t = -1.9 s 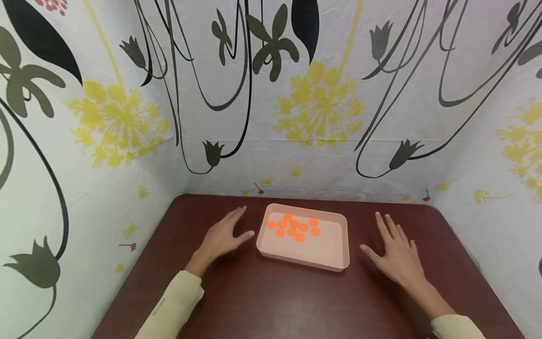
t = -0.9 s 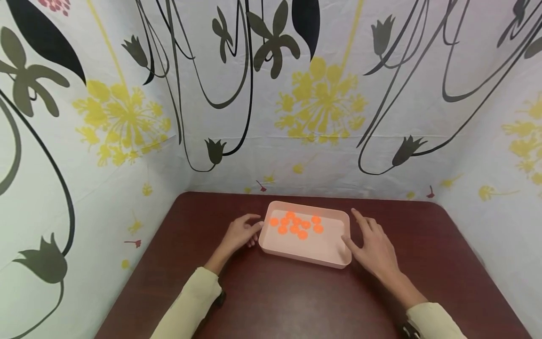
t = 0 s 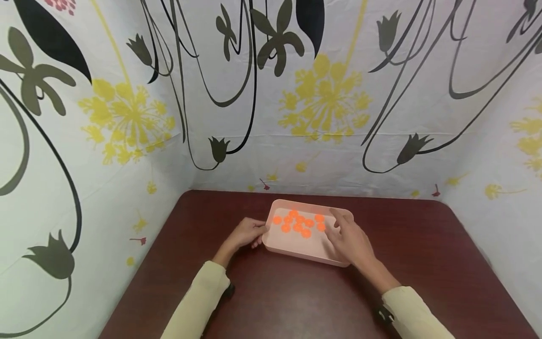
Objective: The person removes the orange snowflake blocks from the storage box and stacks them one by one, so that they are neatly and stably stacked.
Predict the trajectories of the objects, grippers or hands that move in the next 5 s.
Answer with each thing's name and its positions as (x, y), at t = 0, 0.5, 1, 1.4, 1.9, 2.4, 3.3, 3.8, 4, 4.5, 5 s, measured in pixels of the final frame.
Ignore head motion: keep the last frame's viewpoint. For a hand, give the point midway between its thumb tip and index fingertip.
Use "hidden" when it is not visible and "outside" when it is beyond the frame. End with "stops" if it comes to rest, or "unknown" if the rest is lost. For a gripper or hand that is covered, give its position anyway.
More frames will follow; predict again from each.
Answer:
orange snowflake block: (321, 227) (321, 227) (321, 226) (321, 226) (321, 226) (321, 227) (350, 219) (369, 223) (371, 225) stops
right hand: (332, 219) (326, 223) (326, 228) (325, 228) (325, 229) (326, 231) (356, 221) (375, 224) stops

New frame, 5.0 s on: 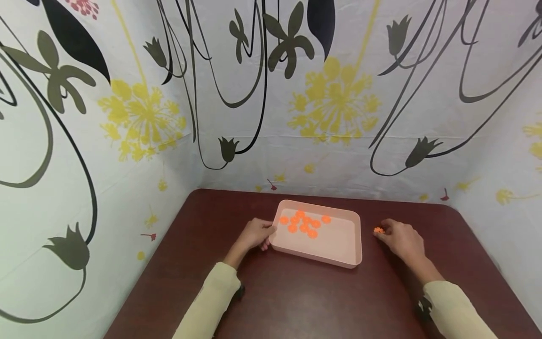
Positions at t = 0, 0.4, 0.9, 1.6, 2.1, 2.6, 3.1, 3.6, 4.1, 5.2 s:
orange snowflake block: (326, 219) (326, 219) (326, 219) (326, 219) (326, 219) (327, 221) (328, 221) (327, 221) (326, 223) (363, 223)
right hand: (383, 230) (365, 218) (339, 220) (333, 219) (332, 219) (333, 220) (331, 221) (331, 222) (332, 227) (368, 225)

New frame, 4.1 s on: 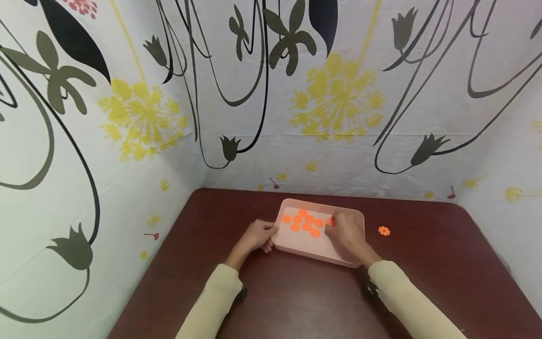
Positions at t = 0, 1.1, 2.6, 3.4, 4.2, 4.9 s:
orange snowflake block: (329, 222) (367, 222) (384, 229) stops
right hand: (336, 227) (372, 224) (390, 233) (390, 217) (341, 218) (324, 233)

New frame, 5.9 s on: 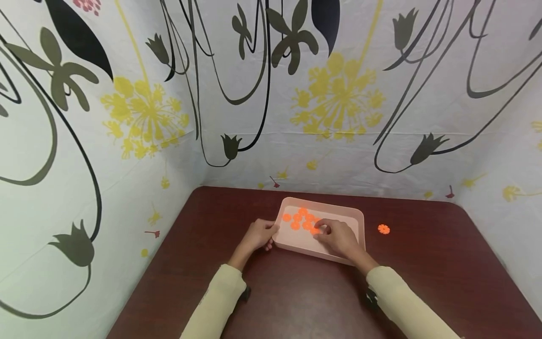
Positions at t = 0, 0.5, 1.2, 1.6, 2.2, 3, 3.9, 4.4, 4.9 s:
orange snowflake block: (315, 231) (315, 232) (329, 222) (349, 221) (386, 223) (385, 227) stops
right hand: (319, 232) (319, 233) (335, 224) (354, 223) (391, 225) (392, 228) (391, 228) (391, 228) (388, 221)

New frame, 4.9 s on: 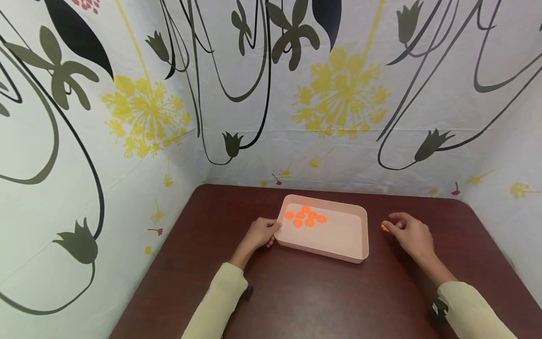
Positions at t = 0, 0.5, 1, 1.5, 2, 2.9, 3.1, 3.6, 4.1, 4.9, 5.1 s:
orange snowflake block: (322, 218) (322, 218) (322, 218) (322, 218) (322, 218) (321, 220) (320, 219) (320, 219) (322, 220) (337, 222) (346, 222)
right hand: (392, 219) (366, 216) (337, 216) (329, 217) (326, 220) (324, 221) (324, 221) (325, 220) (326, 221) (340, 224) (349, 223)

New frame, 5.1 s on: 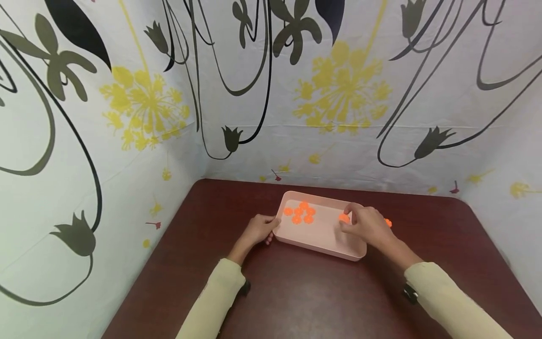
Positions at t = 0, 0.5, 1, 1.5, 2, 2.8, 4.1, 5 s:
orange snowflake block: (345, 218) (371, 220) (388, 221) stops
right hand: (348, 220) (376, 221) (394, 224) (394, 224) (393, 223) (391, 223) (343, 209) (318, 216)

